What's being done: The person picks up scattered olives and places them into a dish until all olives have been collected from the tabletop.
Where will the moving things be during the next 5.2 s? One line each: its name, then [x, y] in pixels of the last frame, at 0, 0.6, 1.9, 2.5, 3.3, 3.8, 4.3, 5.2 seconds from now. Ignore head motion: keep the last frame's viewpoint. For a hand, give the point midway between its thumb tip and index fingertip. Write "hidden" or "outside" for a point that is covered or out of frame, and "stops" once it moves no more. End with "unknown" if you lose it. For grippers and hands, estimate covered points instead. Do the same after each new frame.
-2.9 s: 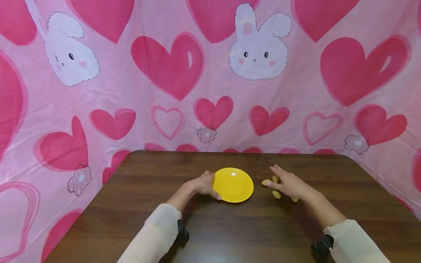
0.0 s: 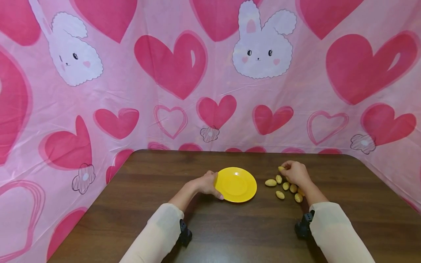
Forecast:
yellow-brown olive: [282, 169] [274, 167] [252, 168] [240, 170] [233, 175] stops
right hand: [283, 171] [275, 169] [253, 169] [241, 172] [233, 177] [233, 177] [235, 176] [251, 173]

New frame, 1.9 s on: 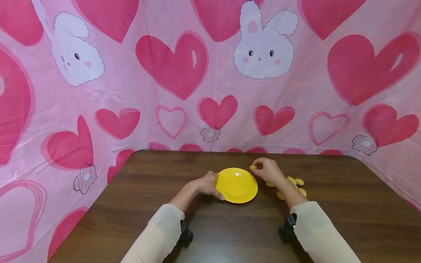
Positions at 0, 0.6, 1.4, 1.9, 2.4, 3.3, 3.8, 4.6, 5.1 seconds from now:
yellow-brown olive: [253, 168] [241, 170] [234, 175] stops
right hand: [254, 169] [242, 173] [234, 177] [234, 177] [235, 177] [252, 173] [263, 174] [274, 183] [275, 185]

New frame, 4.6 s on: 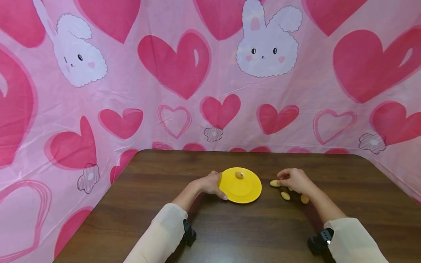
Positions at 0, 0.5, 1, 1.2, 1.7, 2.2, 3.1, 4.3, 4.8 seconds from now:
yellow-green olive: [276, 183] [275, 183] [273, 183] [273, 184] [273, 184] [270, 180] [264, 176] [248, 177] [237, 177]
right hand: [279, 183] [279, 185] [278, 186] [278, 187] [277, 187] [275, 183] [268, 179] [251, 179] [239, 179]

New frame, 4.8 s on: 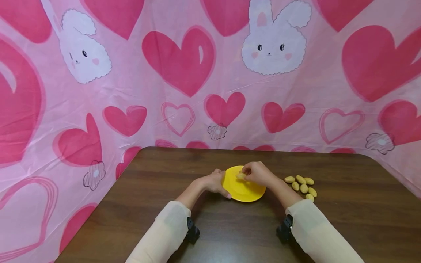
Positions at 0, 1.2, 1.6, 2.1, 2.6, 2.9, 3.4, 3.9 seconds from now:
yellow-green olive: [241, 176] [233, 180] stops
right hand: [243, 178] [234, 181] [234, 180] [236, 179] [243, 177] [248, 176] [258, 176] [272, 176]

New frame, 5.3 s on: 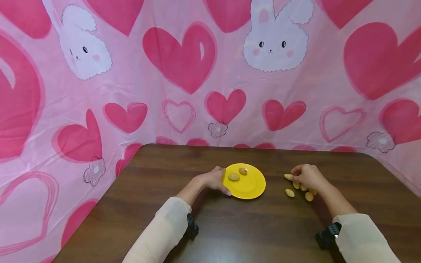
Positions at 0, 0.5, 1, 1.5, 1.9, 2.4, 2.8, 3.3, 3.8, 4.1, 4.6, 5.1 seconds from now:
yellow-green olive: [289, 177] [288, 177] [288, 177] [287, 177] [286, 175] [282, 171] [276, 170] [268, 168] [261, 169] [257, 169] [251, 170] [250, 172]
right hand: [294, 179] [293, 180] [292, 180] [291, 181] [289, 178] [286, 173] [280, 172] [271, 170] [263, 170] [258, 171] [254, 172] [252, 174]

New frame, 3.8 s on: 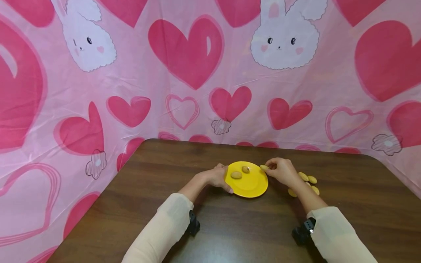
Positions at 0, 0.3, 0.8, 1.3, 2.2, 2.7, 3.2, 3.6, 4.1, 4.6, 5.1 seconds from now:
yellow-green olive: [264, 168] [260, 168] [254, 169] stops
right hand: [266, 169] [262, 170] [257, 171] [255, 173] [255, 173] [255, 174] [255, 172] [258, 171] [264, 170] [283, 170] [299, 174]

